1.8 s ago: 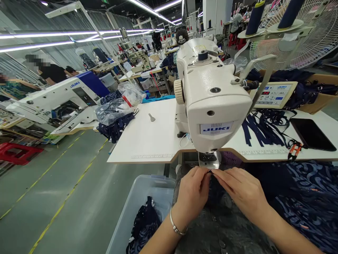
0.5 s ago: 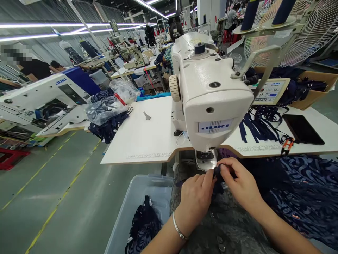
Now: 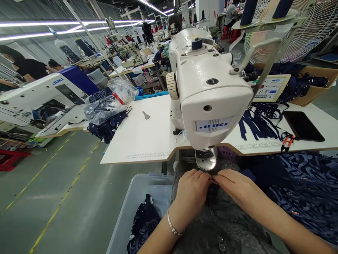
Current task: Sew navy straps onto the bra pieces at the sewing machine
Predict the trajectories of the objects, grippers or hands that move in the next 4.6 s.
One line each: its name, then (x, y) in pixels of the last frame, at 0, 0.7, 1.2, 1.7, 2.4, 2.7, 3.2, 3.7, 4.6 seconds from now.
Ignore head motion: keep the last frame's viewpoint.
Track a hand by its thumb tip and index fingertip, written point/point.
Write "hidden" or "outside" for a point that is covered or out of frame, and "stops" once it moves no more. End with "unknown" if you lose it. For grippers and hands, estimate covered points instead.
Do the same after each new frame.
navy patterned bra piece: (213, 192) (217, 190) (216, 188) (196, 177) (198, 177) (210, 180) (212, 173) (202, 164) (201, 158)
navy strap with slider: (213, 180) (213, 176) (213, 172) (237, 184) (237, 185) (229, 166) (217, 151) (216, 151) hidden
left hand: (207, 179)/(208, 181) (215, 181)/(212, 183) (213, 183)/(215, 185) (214, 186)/(216, 181) (215, 186)/(216, 184) (215, 180)/(210, 173) (203, 177)/(212, 166) (208, 176)/(214, 166) (212, 166)/(211, 156)
right hand: (219, 182)/(213, 182) (218, 177)/(212, 180) (221, 176)/(215, 174) (220, 184)/(223, 185) (220, 185)/(223, 186) (215, 169)/(216, 172) (210, 157)/(211, 151) (213, 147)/(211, 148) (209, 141)/(205, 139)

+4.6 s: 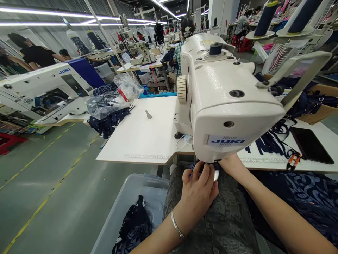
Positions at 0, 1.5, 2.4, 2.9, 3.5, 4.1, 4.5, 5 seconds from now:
navy patterned bra piece: (203, 168) (198, 171) (207, 192) (223, 196) (293, 200) (205, 201) (200, 194) (216, 197)
navy strap with slider: hidden hidden hidden (243, 192) hidden hidden (155, 202) (155, 202)
left hand: (214, 180)/(214, 167) (214, 182)/(212, 167) (193, 181)/(186, 168) unknown
right hand: (213, 150)/(208, 148) (211, 152)/(206, 149) (232, 186)/(223, 188) (292, 198)/(282, 199) (315, 197)/(313, 203) (214, 214)/(205, 192) (216, 204)/(211, 202) (220, 174)/(222, 179)

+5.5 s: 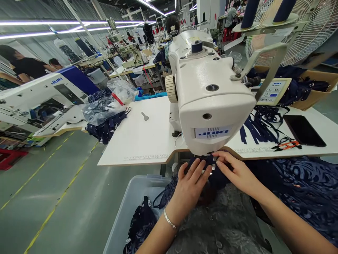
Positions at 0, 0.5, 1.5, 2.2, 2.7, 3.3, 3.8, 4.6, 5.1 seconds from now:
navy patterned bra piece: (209, 176) (207, 175) (203, 171) (208, 170) (204, 182) (209, 182) (208, 181) (207, 180) (209, 183)
left hand: (204, 179)/(211, 168) (206, 177)/(207, 163) (208, 177)/(205, 162) (207, 177)/(207, 162) (172, 170)/(176, 166) (198, 177)/(206, 163) (194, 175)/(204, 160) (192, 175)/(207, 160) (197, 177)/(207, 168)
right hand: (218, 161)/(213, 155) (212, 154)/(210, 159) (211, 153)/(213, 159) (222, 166)/(221, 165) (220, 171)/(219, 173) (213, 153)/(215, 155) (211, 151)/(214, 155) (250, 132)/(252, 132) (264, 126)/(257, 134)

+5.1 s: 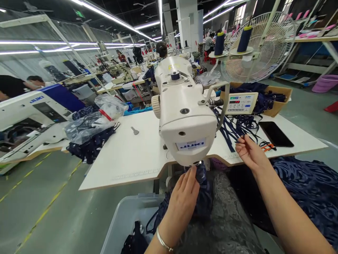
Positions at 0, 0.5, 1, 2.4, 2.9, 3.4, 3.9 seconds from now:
navy patterned bra piece: (200, 194) (197, 190) (200, 192) (192, 180) (190, 183) stops
navy strap with slider: (238, 139) (213, 156) (212, 158) (203, 165) (201, 167) (203, 168) (204, 168)
left hand: (188, 190)/(197, 179) (210, 197)/(199, 175) (196, 191)/(202, 181) (202, 191)/(205, 177) (208, 187)/(203, 172) (209, 184)/(202, 170) (209, 183)/(202, 170)
right hand: (241, 135)/(238, 142) (208, 156)/(205, 164) (202, 164)/(202, 164) (199, 158)/(200, 157) (195, 157)/(189, 151) (194, 154)/(190, 152) (194, 155)/(192, 154)

